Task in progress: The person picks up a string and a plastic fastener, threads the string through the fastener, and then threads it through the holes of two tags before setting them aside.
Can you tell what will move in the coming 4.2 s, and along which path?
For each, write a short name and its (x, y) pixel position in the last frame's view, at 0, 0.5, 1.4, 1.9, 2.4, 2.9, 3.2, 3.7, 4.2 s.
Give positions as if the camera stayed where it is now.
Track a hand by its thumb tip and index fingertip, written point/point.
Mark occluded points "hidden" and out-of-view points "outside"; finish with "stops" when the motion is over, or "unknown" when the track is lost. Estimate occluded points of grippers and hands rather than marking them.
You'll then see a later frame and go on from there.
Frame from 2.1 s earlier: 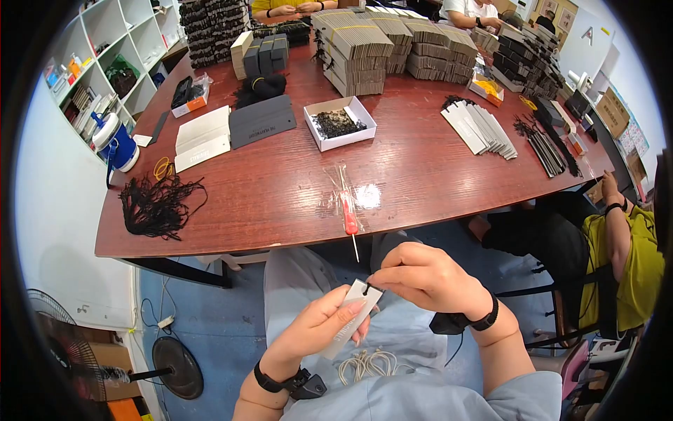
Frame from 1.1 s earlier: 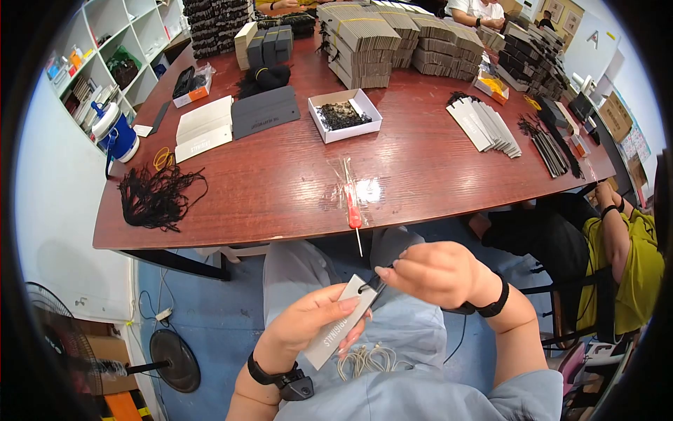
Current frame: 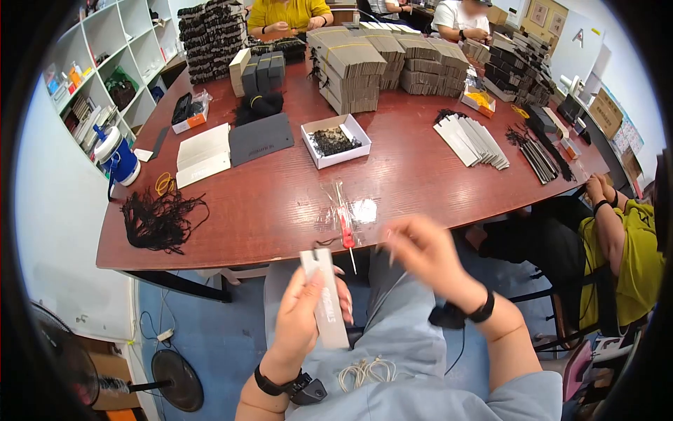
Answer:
grey paper tags with attached black string: (325, 299) (440, 135) (456, 143) stops
black string: hidden hidden hidden (322, 225) (316, 220) (315, 158) stops
small fastener: hidden hidden hidden hidden hidden (331, 123) (329, 123) (316, 144) (317, 143)
left hand: (327, 277)/(344, 277) (252, 238)/(267, 229) (234, 227)/(225, 231) (314, 220)/(325, 218) (305, 192)/(305, 183) (310, 108)/(308, 111) (306, 115)/(303, 114) stops
right hand: (387, 243)/(384, 232) (454, 151)/(458, 150) (434, 191)/(435, 178) (407, 217)/(405, 204) (331, 153)/(336, 141) (337, 123)/(342, 126) (335, 124)/(333, 132) (324, 140)/(321, 147) (325, 139)/(322, 147)

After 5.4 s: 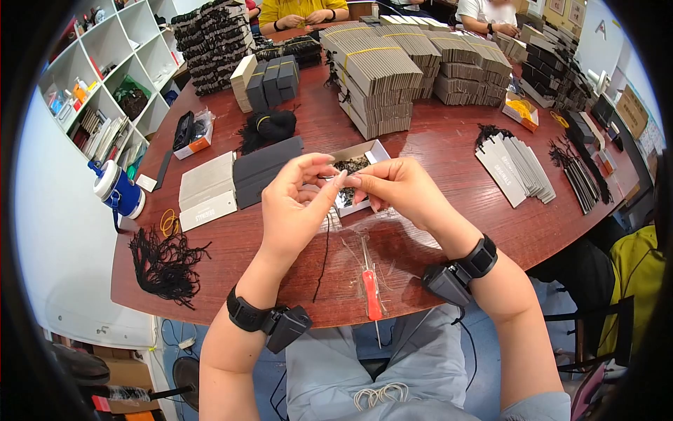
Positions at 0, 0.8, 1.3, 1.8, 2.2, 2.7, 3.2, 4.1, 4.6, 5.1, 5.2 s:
black string: (327, 232) (325, 221) (320, 172) (337, 177) (337, 176) (333, 185) (341, 178) (340, 180) (344, 193) (344, 199) (344, 199)
small fastener: (345, 177) (330, 165) (305, 154) (328, 167) (327, 172) (322, 171) (337, 173) (330, 171) (336, 176) (339, 180) (341, 180)
left hand: (334, 178)/(334, 168) (321, 170)/(327, 168) (296, 161)/(305, 153) (314, 168)/(330, 167) (312, 173)/(325, 172) (311, 171)/(323, 168) (333, 187)/(335, 176) (327, 179)/(326, 176) (329, 182)/(329, 180) (333, 188)/(332, 183) (334, 189)/(333, 184)
right hand: (354, 179)/(348, 185) (335, 280)/(322, 268) (345, 188)/(341, 191) (350, 175)/(342, 178) (349, 176)/(342, 183) (342, 187)/(341, 159) (346, 185)/(342, 166) (346, 186)/(343, 161) (361, 159)/(348, 175) (358, 167)/(346, 189) (356, 171)/(346, 191)

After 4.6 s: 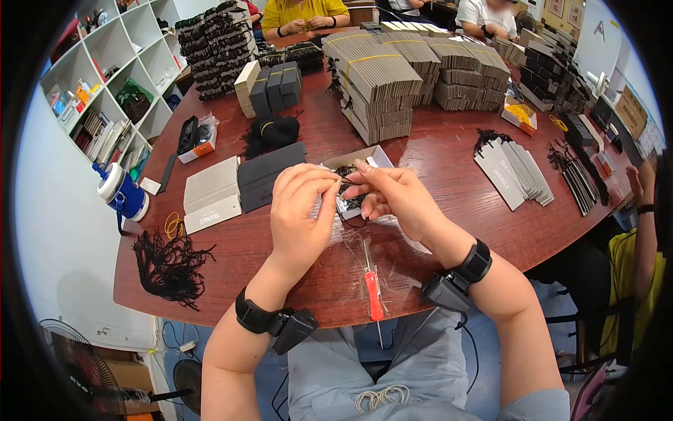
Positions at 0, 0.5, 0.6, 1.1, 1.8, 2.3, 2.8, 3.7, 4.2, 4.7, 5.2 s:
small fastener: (340, 180) (342, 184) (344, 184) (347, 186) (357, 163) (358, 176) (353, 176) (355, 173) (349, 179) (349, 184) (356, 174)
left hand: (333, 186)/(333, 184) (336, 192)/(336, 187) (337, 192)/(336, 188) (339, 189)/(339, 194) (352, 199)/(350, 182) (348, 211)/(341, 193) (338, 200)/(329, 194) (344, 192)/(354, 191) (350, 200)/(352, 204) (350, 198)/(349, 185) (353, 204)/(351, 181)
right hand: (364, 164)/(351, 180) (360, 172)/(349, 193) (358, 175)/(349, 195) (357, 185)/(345, 182) (374, 162)/(360, 155) (366, 179)/(358, 157) (366, 178)/(359, 160) (369, 169)/(356, 163) (360, 179)/(351, 169) (358, 184)/(352, 168) (366, 177)/(361, 162)

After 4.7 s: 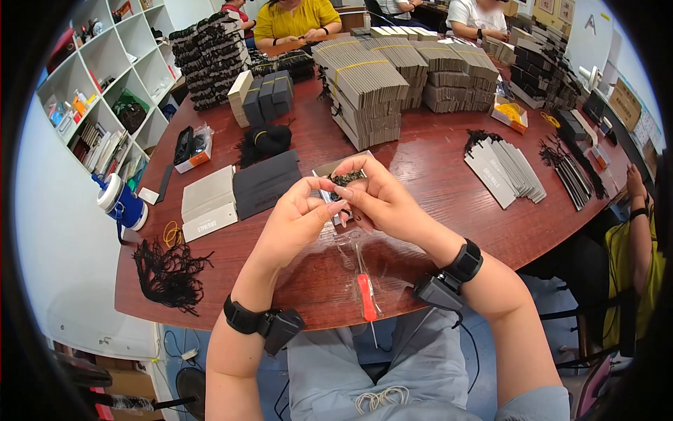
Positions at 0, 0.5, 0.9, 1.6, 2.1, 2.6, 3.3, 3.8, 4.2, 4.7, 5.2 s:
small fastener: (336, 189) (343, 179) hidden hidden hidden hidden hidden hidden hidden (337, 200) (342, 204)
left hand: (338, 203)/(337, 190) (341, 208)/(339, 187) (334, 214)/(332, 194) (335, 213)/(328, 202) (334, 211)/(331, 201) (335, 211)/(336, 200) (337, 209)/(340, 203) (336, 210)/(342, 203) (334, 209)/(341, 202) (333, 206)/(333, 214) (331, 206)/(338, 201)
right hand: (345, 189)/(339, 174) (353, 182)/(347, 168) (345, 198)/(342, 184) (345, 202)/(341, 200) (348, 201)/(345, 193) (345, 200)/(338, 194) (348, 193)/(338, 189) (345, 195)/(336, 189) (348, 191)/(336, 186) (342, 193)/(331, 189) (352, 169)/(342, 168)

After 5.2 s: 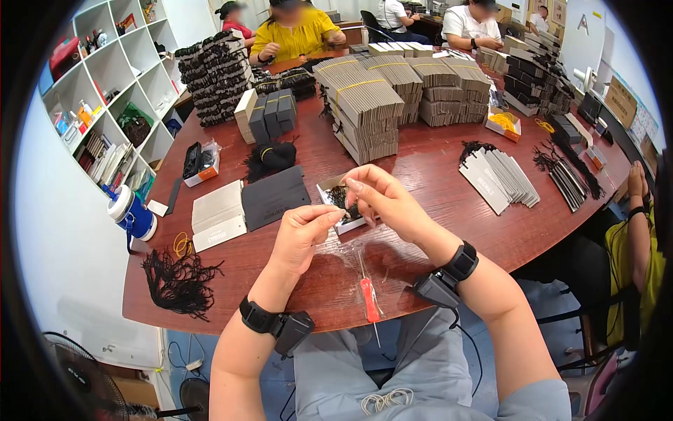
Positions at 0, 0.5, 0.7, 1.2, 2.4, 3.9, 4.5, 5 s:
small fastener: (345, 214) (340, 204) stops
left hand: (336, 216)/(341, 212) (333, 208)/(338, 204) (331, 207)/(337, 203) stops
right hand: (354, 183)/(345, 182) (346, 200)/(347, 196) (350, 191)/(350, 190) (346, 203)/(344, 200) (368, 178)/(336, 199) (346, 212)/(342, 206) (353, 199)/(348, 188) (349, 199)/(339, 210)

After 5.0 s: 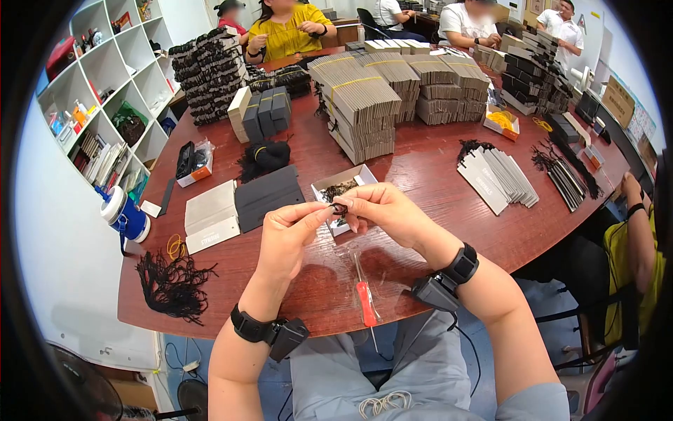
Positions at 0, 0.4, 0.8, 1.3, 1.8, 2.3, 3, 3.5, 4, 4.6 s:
black string: (339, 208) (334, 204) (336, 203) (336, 200) (329, 198) (314, 199) (319, 210) (326, 209) (319, 215) (319, 214)
small fastener: (330, 208) (328, 203) (328, 201) (328, 199) (317, 194) (296, 186) (315, 197) (318, 199) (305, 198) (307, 196)
left hand: (322, 214)/(327, 205) (321, 209)/(325, 199) (323, 210)/(326, 199) (323, 208)/(326, 197) (312, 201)/(316, 193) (293, 188)/(300, 188) (313, 201)/(316, 206) (312, 197)/(315, 207) (295, 194)/(299, 201) (297, 192)/(301, 201)
right hand: (344, 200)/(334, 211) (343, 202)/(331, 206) (344, 202)/(334, 205) (347, 199)/(336, 198) (346, 199)/(337, 199) (342, 211)/(334, 212) (329, 225)/(327, 223) (331, 220)/(327, 222) (331, 223)/(330, 231) (327, 231)/(339, 237)

